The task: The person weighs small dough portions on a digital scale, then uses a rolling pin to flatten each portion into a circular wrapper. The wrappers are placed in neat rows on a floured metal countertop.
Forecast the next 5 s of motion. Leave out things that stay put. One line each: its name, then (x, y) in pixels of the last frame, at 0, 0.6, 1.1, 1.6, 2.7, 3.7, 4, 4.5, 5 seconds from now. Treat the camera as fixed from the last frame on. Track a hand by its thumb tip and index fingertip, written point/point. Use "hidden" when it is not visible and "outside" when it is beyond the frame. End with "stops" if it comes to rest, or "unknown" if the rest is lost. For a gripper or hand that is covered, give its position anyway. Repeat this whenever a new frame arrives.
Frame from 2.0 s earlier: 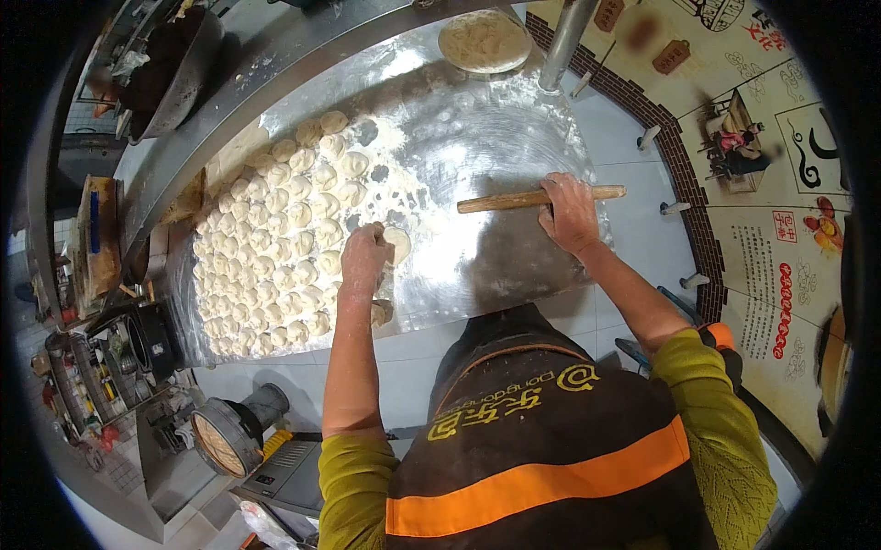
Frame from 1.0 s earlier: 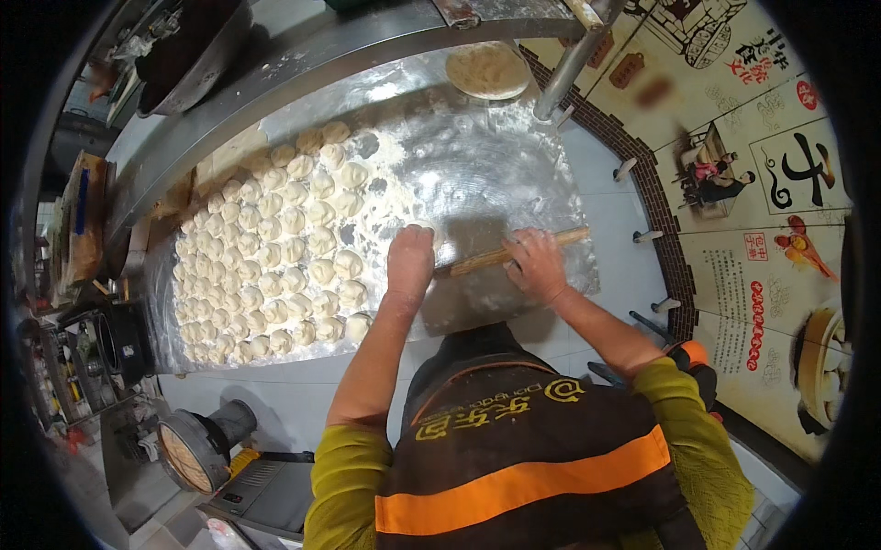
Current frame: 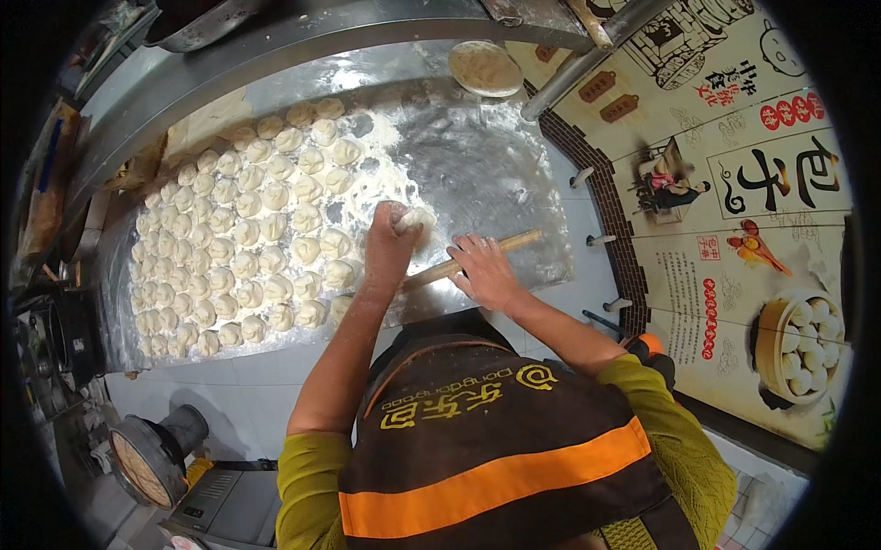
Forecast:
wooden rolling pin: (469, 260) (467, 230) (472, 231) (472, 235) (476, 270) (480, 280) (481, 243) stops
dough portion: (412, 221) (417, 238) (427, 229) (429, 234) (434, 251) (436, 248) (440, 237) stops
left hand: (413, 231)/(407, 216) (417, 240)/(411, 227) (429, 244)/(417, 230) (430, 241)/(422, 230) (426, 243)/(423, 236) (430, 240)/(422, 231) (435, 239)/(428, 229) stops
right hand: (455, 278)/(454, 249) (435, 209)/(442, 183) (440, 218)/(449, 193) (444, 225)/(449, 196) (457, 274)/(463, 246) (462, 282)/(470, 252) (452, 227)/(463, 201) stops

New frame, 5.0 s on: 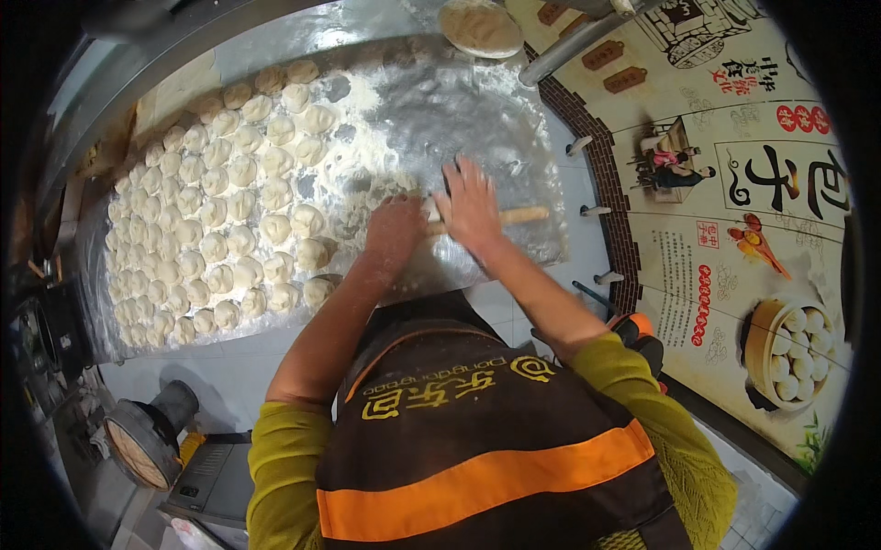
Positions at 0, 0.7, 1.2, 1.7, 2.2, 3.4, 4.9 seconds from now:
wooden rolling pin: (472, 221) (477, 256) (476, 251) (477, 250) (480, 245) (516, 217) (524, 228)
dough portion: (427, 214) (426, 225) (426, 226) (426, 224) (425, 220) (386, 142) outside
left hand: (421, 213)/(416, 204) (417, 210)/(411, 200) (414, 214)/(410, 201) (416, 213)/(408, 200) (411, 214)/(408, 203) (377, 136)/(363, 129) outside
right hand: (436, 204)/(452, 174) (450, 255)/(461, 223) (451, 250)/(462, 221) (453, 252)/(464, 220) (455, 239)/(466, 210) (497, 222)/(507, 202) (513, 243)/(522, 213)

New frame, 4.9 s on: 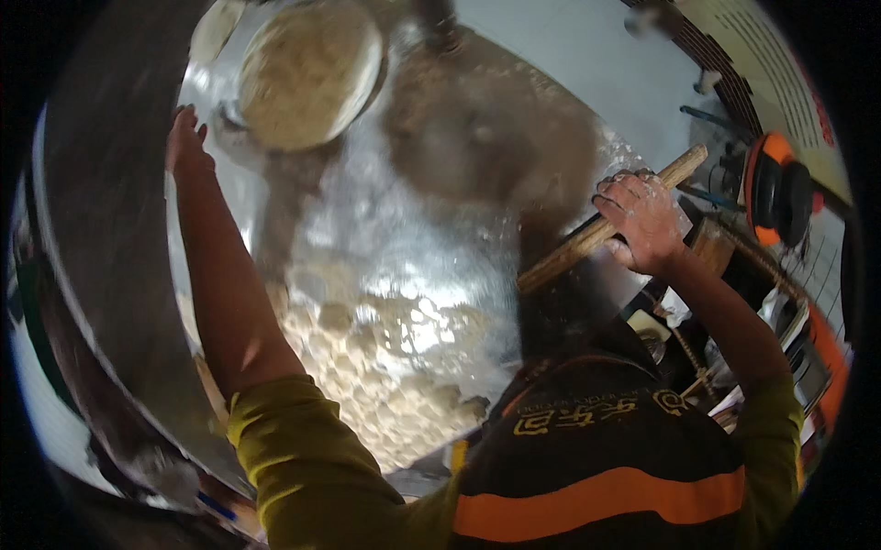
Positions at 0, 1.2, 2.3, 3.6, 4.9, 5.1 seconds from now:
wooden rolling pin: (614, 220) (596, 195) (595, 211) (516, 253) (524, 256) (514, 251)
dough portion: hidden (397, 349) (435, 328) (476, 280) (480, 269) (479, 266)
left hand: (184, 113)/(182, 112) (409, 346)/(386, 348) (452, 308)/(413, 309) (470, 296)/(459, 288) (472, 294)/(468, 287) (474, 289)/(471, 284)
right hand: (612, 247)/(600, 201) (588, 212)/(580, 183) (595, 228)/(579, 210) (494, 267)/(466, 247) (495, 271)/(463, 250) (484, 269)/(454, 245)

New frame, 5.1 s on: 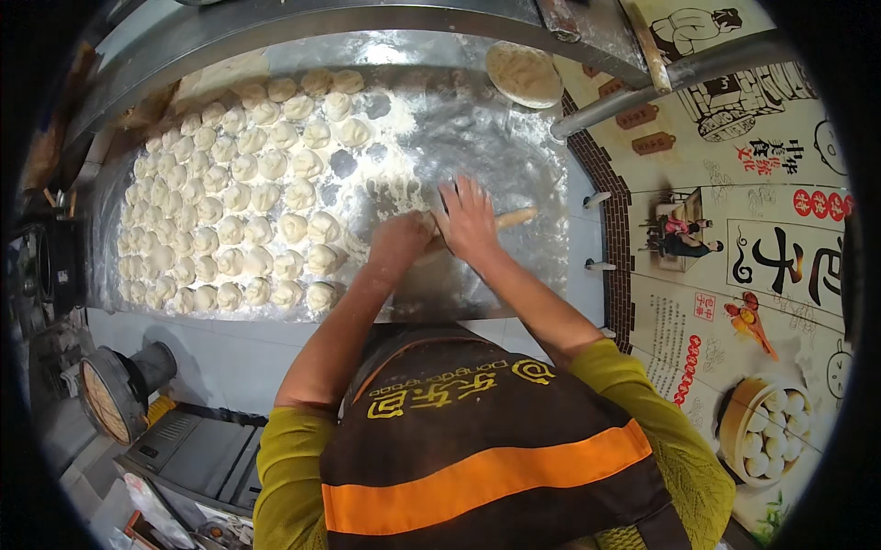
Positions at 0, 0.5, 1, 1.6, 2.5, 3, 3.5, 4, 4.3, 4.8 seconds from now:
wooden rolling pin: (465, 232) (467, 241) (467, 250) (468, 275) (508, 254) (515, 256) (511, 260) (515, 252) (513, 249) (510, 246)
dough portion: (431, 224) (432, 225) (432, 231) (418, 240) (404, 34) outside (491, 5) hidden hidden hidden
dough portion: (355, 133) (355, 133) (355, 133) (355, 133) (355, 133) (355, 133) (355, 133) (355, 133) (354, 138) (362, 179)
left hand: (421, 227)/(415, 227) (419, 228)/(415, 227) (416, 227)/(412, 225) (408, 228)/(406, 225) (404, 25)/(402, 20) outside outside (356, 96)/(350, 89) (347, 150)/(348, 132) (358, 192)/(346, 178)
right hand: (437, 226)/(445, 194) (440, 233)/(449, 203) (444, 247)/(451, 218) (453, 279)/(458, 248) (497, 261)/(512, 242) (501, 266)/(517, 245) (498, 273)/(512, 250) (510, 261)/(525, 240) (508, 254)/(522, 236) (504, 250)/(515, 234)

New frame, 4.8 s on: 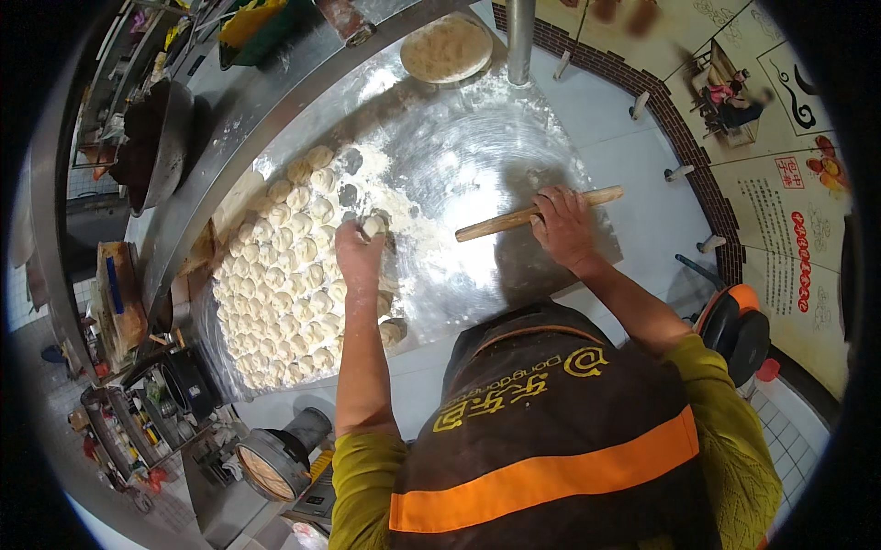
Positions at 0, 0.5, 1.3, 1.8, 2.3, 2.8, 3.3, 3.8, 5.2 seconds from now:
wooden rolling pin: (540, 213) (535, 221) (503, 245) (501, 238) (505, 249) (509, 255) (509, 254) (502, 248) (521, 244)
dough portion: (373, 225) (428, 239) (440, 244) (449, 256) (456, 253) (453, 251) (452, 248) (449, 246) (446, 252)
left hand: (382, 235)/(367, 228) (430, 239)/(426, 226) (440, 245)/(427, 231) (444, 241)/(441, 233) stops
right hand: (536, 220)/(539, 199) (532, 229)/(532, 208) (501, 260)/(488, 239) (488, 249)/(474, 223) (493, 261)/(482, 232) (495, 267)/(486, 237) (493, 264)/(483, 232) (487, 259)/(477, 227) (498, 272)/(494, 246)

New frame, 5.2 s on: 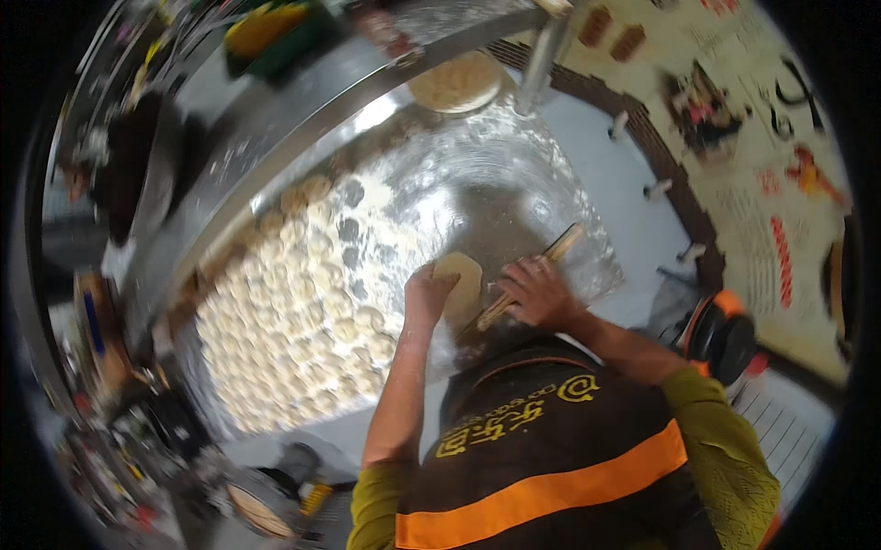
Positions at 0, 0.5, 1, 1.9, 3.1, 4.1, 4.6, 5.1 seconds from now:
wooden rolling pin: (530, 276) (553, 251) (556, 256) (554, 251) (546, 242) (526, 281) (504, 285) (504, 293)
dough portion: (457, 286) (346, 92) (375, 24) hidden hidden hidden hidden hidden
dough portion: (368, 320) (368, 320) (368, 320) (368, 320) (376, 284) (418, 284) (441, 286) (455, 292)
left hand: (454, 272)/(445, 266) (340, 75)/(344, 73) (363, 12)/(361, 15) (336, 177)/(332, 173) (386, 289)/(373, 285) (443, 275)/(421, 252) (434, 285)/(418, 269) (438, 279)/(435, 273)
right hand: (508, 304)/(504, 279) (542, 269)/(548, 236) (542, 275)/(548, 247) (553, 259)/(555, 234) (544, 251)/(543, 231) (521, 299)/(515, 279) (491, 300)/(483, 275) (490, 299)/(483, 271)

